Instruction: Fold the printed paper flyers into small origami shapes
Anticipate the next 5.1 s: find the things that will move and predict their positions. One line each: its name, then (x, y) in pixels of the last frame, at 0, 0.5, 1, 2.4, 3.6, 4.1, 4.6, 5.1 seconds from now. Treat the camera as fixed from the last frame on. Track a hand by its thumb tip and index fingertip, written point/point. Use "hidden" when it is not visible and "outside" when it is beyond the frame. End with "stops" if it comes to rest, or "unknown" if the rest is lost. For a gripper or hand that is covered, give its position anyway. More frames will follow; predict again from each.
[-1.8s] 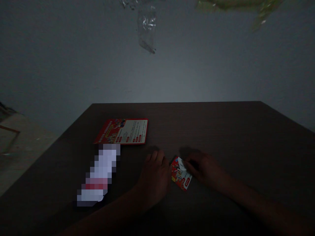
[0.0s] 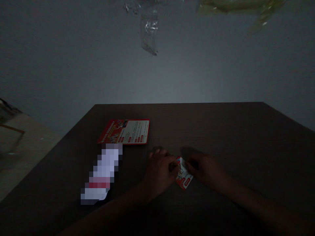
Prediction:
left hand: (178, 167)/(177, 166) (168, 167)/(167, 166) (169, 168)/(169, 167) (171, 168)/(171, 163) (185, 173)/(184, 176) stops
right hand: (188, 164)/(189, 168) (187, 164)/(189, 168) (186, 162)/(187, 164) (183, 169)/(181, 151) (184, 172)/(187, 161) (185, 171)/(192, 164) (186, 172)/(192, 165) (188, 170)/(196, 165)

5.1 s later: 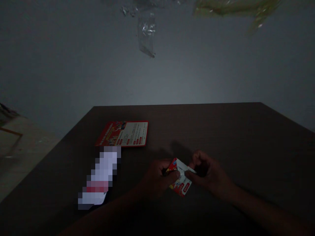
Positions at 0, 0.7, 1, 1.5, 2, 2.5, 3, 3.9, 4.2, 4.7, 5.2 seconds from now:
small folded red and white paper flyer: (180, 176) (179, 175) (177, 174) (177, 174) (178, 174) (178, 174) (178, 176) (174, 168) (174, 169) (177, 174) (180, 164)
left hand: (182, 174)/(181, 178) (180, 172)/(180, 175) (179, 172)/(178, 174) (178, 171)/(178, 174) (178, 170)/(179, 172) (179, 171)/(180, 172) (178, 172)/(180, 173) (172, 164)/(173, 167) (174, 164)/(174, 166) (178, 168)/(176, 170) (166, 154)/(170, 169)
right hand: (187, 173)/(195, 168) (186, 172)/(193, 169) (186, 170)/(190, 164) (187, 170)/(188, 166) (190, 168)/(191, 166) (192, 166)/(192, 163) (192, 167)/(192, 164) (191, 166)/(189, 156) (191, 166)/(188, 153) (188, 171)/(185, 168) (194, 166)/(192, 164)

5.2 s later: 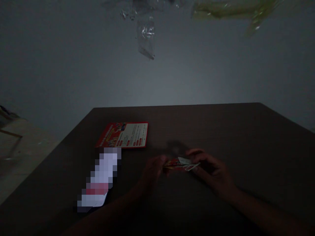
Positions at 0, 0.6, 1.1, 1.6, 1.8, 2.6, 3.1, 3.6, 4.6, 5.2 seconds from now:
small folded red and white paper flyer: (180, 165) (185, 182) (180, 165) (177, 161) (179, 160) (180, 155) (182, 160) (181, 174) (187, 184) (186, 179)
left hand: (166, 155)/(170, 169) (186, 192)/(187, 172) (174, 174)/(179, 162) (172, 171)/(177, 156) (172, 169)/(174, 154) (171, 164)/(174, 162) (171, 166)/(170, 173) (178, 170)/(174, 161) (183, 178)/(183, 177) (181, 173)/(179, 172)
right hand: (194, 167)/(193, 164) (187, 168)/(188, 149) (190, 165)/(186, 154) (190, 173)/(188, 163) (191, 170)/(189, 162) (196, 163)/(191, 163) (194, 164)/(195, 170) (188, 173)/(198, 183) (186, 169)/(190, 161) (184, 178)/(186, 189)

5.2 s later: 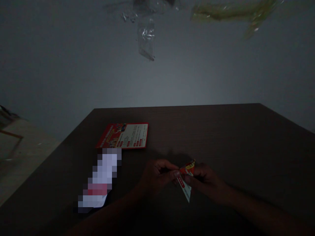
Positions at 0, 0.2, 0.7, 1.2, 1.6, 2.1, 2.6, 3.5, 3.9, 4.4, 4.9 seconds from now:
small folded red and white paper flyer: (186, 180) (187, 181) (188, 184) (188, 184) (188, 185) (188, 185) (189, 186) (189, 188) stops
left hand: (182, 174)/(179, 173) (183, 176)/(180, 176) (184, 177)/(183, 179) (184, 177)/(180, 183) (184, 177)/(180, 184) (184, 176)/(180, 184) (184, 177)/(180, 185) (184, 178)/(180, 186) stops
right hand: (184, 179)/(186, 190) (184, 181)/(185, 192) (187, 182)/(181, 195) (186, 180)/(182, 196) (187, 178)/(185, 196) (188, 176)/(190, 195) (190, 172)/(196, 193) (191, 169)/(196, 190) (191, 169)/(196, 187) (192, 167)/(198, 186) (192, 166)/(198, 186)

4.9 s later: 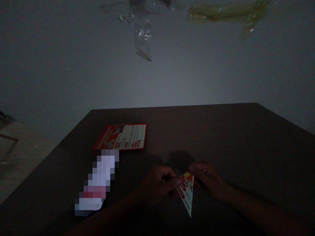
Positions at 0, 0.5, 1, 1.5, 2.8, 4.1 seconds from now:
small folded red and white paper flyer: (187, 189) (185, 184) (186, 184) (186, 181) (183, 179) (183, 177)
left hand: (183, 181)/(178, 188) (182, 176)/(177, 184) (183, 176)/(178, 183) (182, 175)/(181, 183) (180, 178)/(179, 191) (188, 185)/(181, 198)
right hand: (190, 166)/(196, 186) (184, 175)/(185, 189) (184, 178)/(181, 191) (185, 175)/(184, 190) (182, 178)/(184, 192) (182, 179)/(192, 193)

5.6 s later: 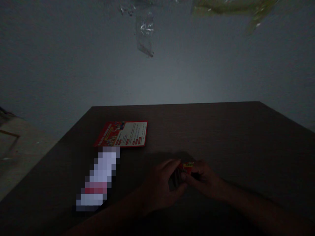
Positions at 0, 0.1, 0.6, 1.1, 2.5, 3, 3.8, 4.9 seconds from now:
small folded red and white paper flyer: (184, 172) (183, 171) (182, 171) (181, 170) (186, 171) (186, 172) (185, 172) (184, 165)
left hand: (185, 184)/(185, 162) (184, 183)/(185, 162) (184, 182)/(186, 166) (181, 179)/(183, 165) (183, 180)/(184, 167) (184, 180)/(184, 174) (184, 180)/(184, 174) (180, 173)/(178, 170)
right hand: (182, 177)/(190, 188) (182, 178)/(187, 186) (183, 178)/(182, 182) (184, 177)/(184, 182) (189, 170)/(183, 178) (193, 176)/(189, 183) (194, 183)/(186, 181) (197, 178)/(186, 156)

